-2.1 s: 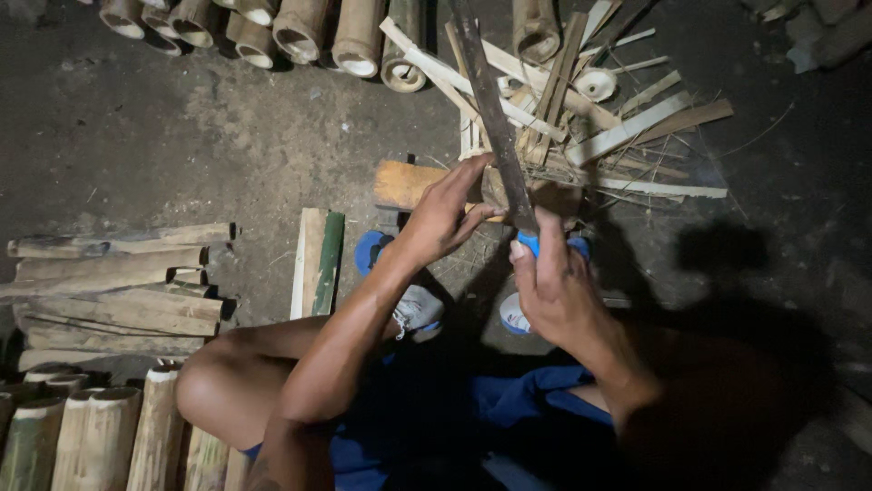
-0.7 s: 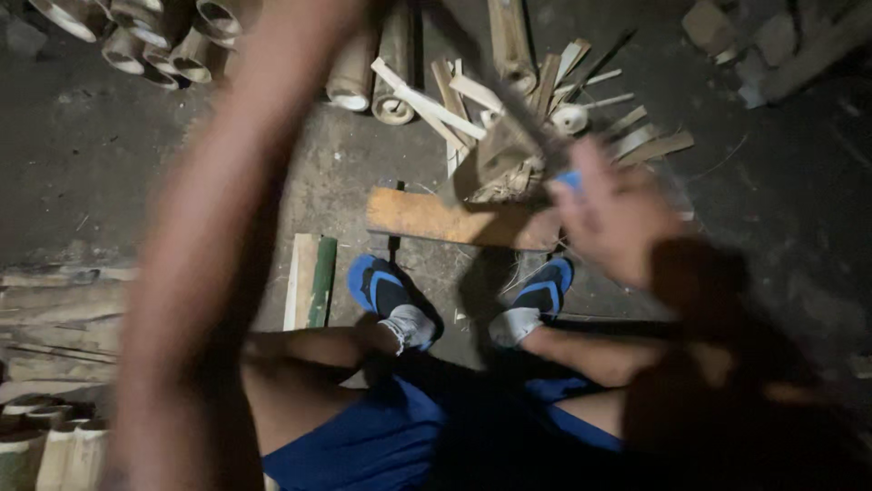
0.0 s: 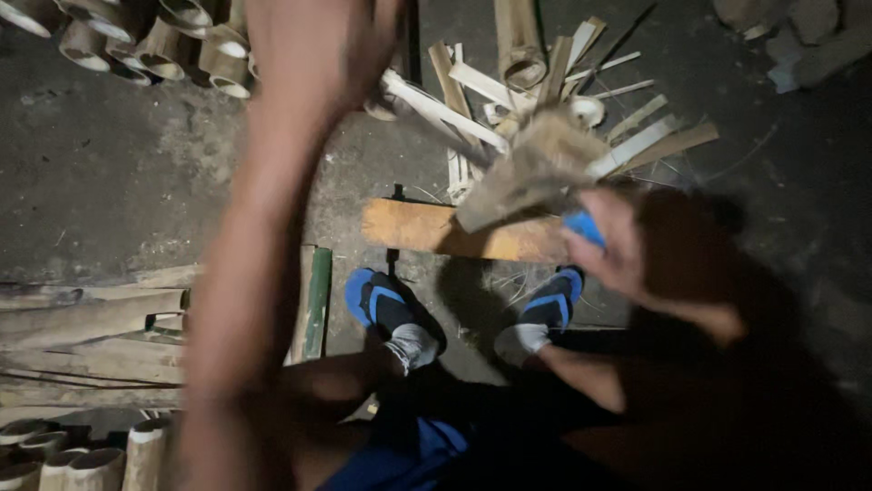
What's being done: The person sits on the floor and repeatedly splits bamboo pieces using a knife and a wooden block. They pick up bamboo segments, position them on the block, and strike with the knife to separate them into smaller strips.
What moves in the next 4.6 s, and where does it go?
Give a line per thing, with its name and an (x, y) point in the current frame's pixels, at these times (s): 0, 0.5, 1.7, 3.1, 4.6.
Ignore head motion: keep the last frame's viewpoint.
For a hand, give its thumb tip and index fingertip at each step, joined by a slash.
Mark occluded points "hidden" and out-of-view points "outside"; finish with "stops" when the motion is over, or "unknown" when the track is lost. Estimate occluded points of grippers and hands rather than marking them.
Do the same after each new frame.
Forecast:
blue-handled knife: (477, 158) (463, 179) (466, 210) (465, 236) (467, 239)
tan bamboo slat: (515, 175) (587, 163) (371, 197) (404, 198) (379, 201)
pale yellow bamboo strip: hidden (634, 114) (595, 195) (640, 215) (640, 215)
left hand: (391, 57)/(366, 65) (431, 85)/(409, 78) (266, 140)/(297, 143) (377, 183)/(356, 171) (336, 209)/(318, 170)
right hand: (552, 238)/(554, 220) (532, 242)/(531, 206) (440, 275)/(445, 270) (485, 284)/(489, 288) (474, 270)/(477, 280)

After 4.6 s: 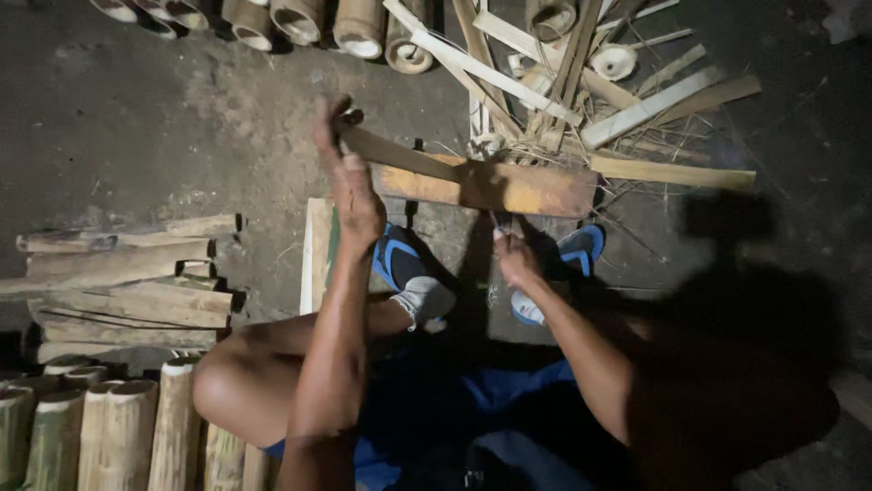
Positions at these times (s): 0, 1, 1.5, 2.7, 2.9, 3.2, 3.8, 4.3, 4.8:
blue-handled knife: (490, 207) (454, 183) (490, 198) (470, 213) (437, 219) (484, 198) (490, 214) (477, 182) (478, 174)
tan bamboo slat: (402, 155) (412, 152) (410, 143) (405, 152) (411, 170) (407, 165) (406, 154) (398, 135) (375, 134)
left hand: (359, 162)/(341, 124) (397, 112)/(382, 117) (368, 102)/(347, 104) (354, 126)/(361, 110) (322, 144)/(356, 144) (336, 128)/(370, 146) (394, 130)/(362, 108) (388, 103)/(359, 95) (369, 115)/(329, 119)
right hand: (497, 238)/(500, 249) (478, 226)/(478, 233) (485, 216)/(491, 224) (480, 247)/(483, 244) (462, 247)/(466, 244) (495, 225)/(501, 234) (506, 234)/(503, 247) (494, 220)/(498, 232) (493, 214)/(498, 230)

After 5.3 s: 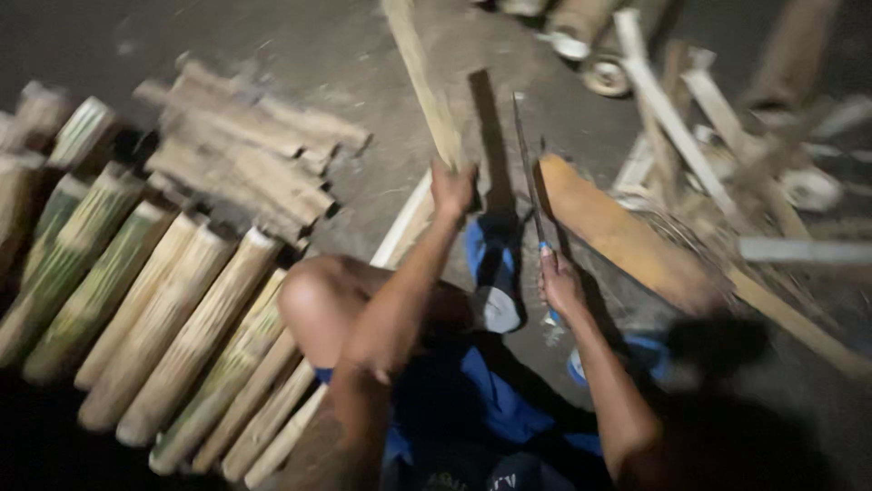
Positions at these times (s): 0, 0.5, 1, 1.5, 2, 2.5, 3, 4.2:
blue-handled knife: (531, 198) (443, 201) (431, 189) (521, 163) (780, 196) (794, 233) (795, 244) outside
tan bamboo slat: (421, 79) (277, 134) (238, 186) (238, 186) (238, 186) (238, 186) (238, 186) hidden
green bamboo slat: (437, 221) (437, 221) (426, 217) (424, 84) (649, 179) (727, 291) (740, 305) (829, 254)
left hand: (472, 161)/(448, 153) (358, 176)/(329, 189) (424, 222)/(417, 217) (440, 148)/(412, 115) (652, 193)/(656, 125) (680, 295)/(727, 244) (690, 303)/(734, 255) (810, 63)/(837, 15)
right hand: (546, 252)/(540, 271) (474, 247)/(479, 267) (458, 256)/(468, 264) (523, 253)/(529, 262) (694, 320)/(726, 280) (720, 371)/(754, 334) (721, 375)/(780, 347) (853, 327)/outside

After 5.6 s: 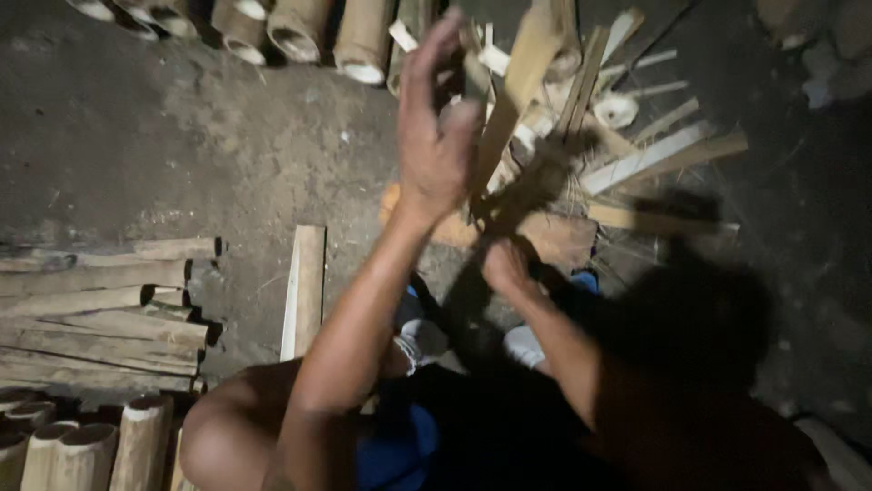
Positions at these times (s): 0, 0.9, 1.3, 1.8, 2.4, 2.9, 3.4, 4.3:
blue-handled knife: (477, 215) (523, 180) (471, 198) (479, 202) (514, 239) (454, 229) (482, 226) (420, 187)
green bamboo slat: (461, 123) (440, 120) (432, 119) (455, 132) (421, 180) (444, 220) (420, 196) (433, 185)
thin yellowish bamboo strip: (515, 95) (562, 86) (573, 98) (557, 94) (530, 112) stops
left hand: (443, 118)/(445, 67) (514, 45)/(492, 7) (418, 59)/(388, 8) (427, 53)/(401, 10) (379, 132)/(362, 121) (431, 206)/(409, 197) (382, 161)/(370, 154) (415, 156)/(391, 142)
right hand: (492, 258)/(494, 247) (504, 222)/(522, 195) (490, 233)/(507, 215) (489, 251)/(493, 243) (513, 282)/(516, 266) (485, 294)/(481, 295) (496, 270)/(495, 281) (472, 298)/(471, 293)

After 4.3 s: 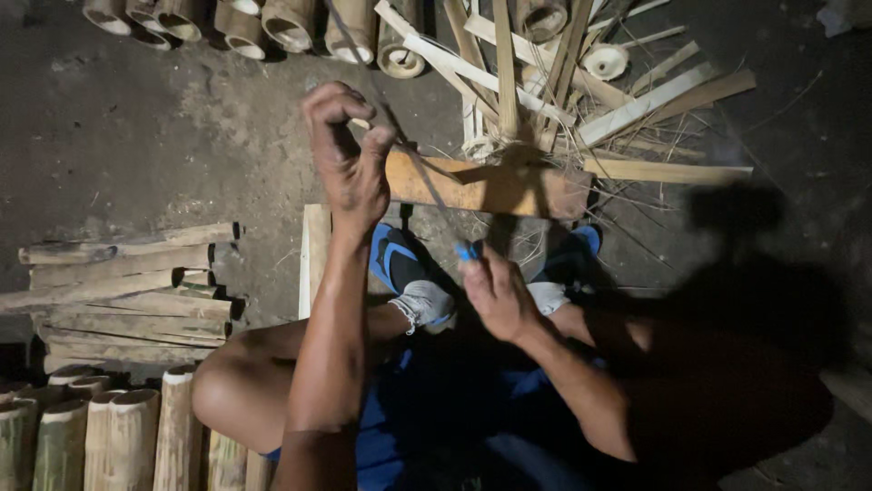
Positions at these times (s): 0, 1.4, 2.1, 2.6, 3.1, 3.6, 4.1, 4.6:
blue-handled knife: (416, 164) (488, 200) (482, 223) (476, 198) (488, 211) (464, 206) (461, 193) (464, 184)
green bamboo slat: (411, 153) (330, 99) (386, 134) (374, 173) (383, 162) (390, 134) (363, 117) (325, 108)
left hand: (389, 124)/(365, 113) (390, 133)/(353, 117) (382, 118)/(381, 112) (297, 156)/(321, 148) (309, 144)/(329, 121) (376, 107)/(353, 90) (345, 88)/(329, 83) (344, 137)/(333, 133)
right hand: (476, 270)/(475, 266) (502, 242)/(502, 264) (490, 245)/(487, 261) (487, 231)/(494, 240) (496, 242)/(495, 259) (475, 230)/(476, 244) (467, 225)/(472, 236) (489, 231)/(493, 252)

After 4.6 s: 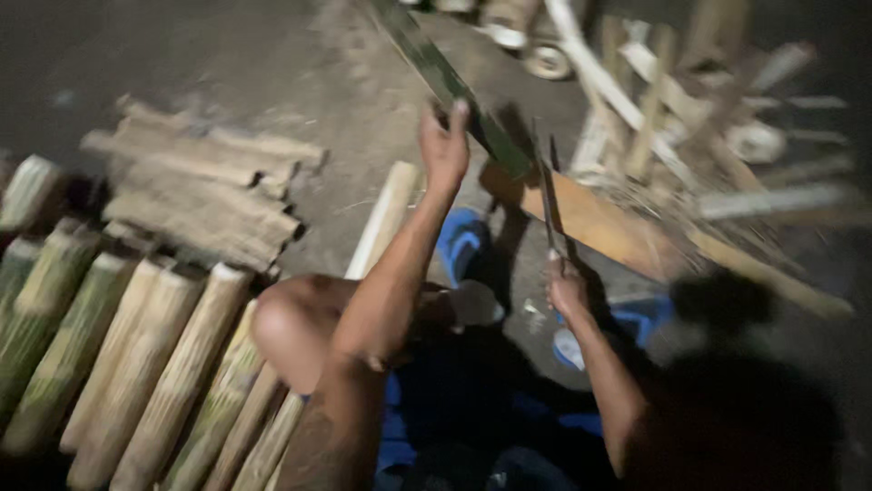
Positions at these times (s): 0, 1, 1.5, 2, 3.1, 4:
blue-handled knife: (545, 202) (363, 204) (426, 196) (571, 141) (699, 204) (652, 160)
green bamboo slat: (443, 82) (174, 234) stops
beige bamboo slat: (388, 218) (388, 218) (375, 229) (445, 70) (631, 239) (630, 228)
left hand: (464, 117)/(453, 109) (314, 215)/(298, 212) (370, 231)/(366, 225) (466, 109)/(431, 72) (625, 273)/(659, 205) (627, 269)/(635, 205)
right hand: (551, 254)/(546, 276) (415, 257)/(422, 273) (462, 258)/(464, 275) (558, 261)/(564, 256) (660, 332)/(686, 292) (665, 326)/(688, 307)

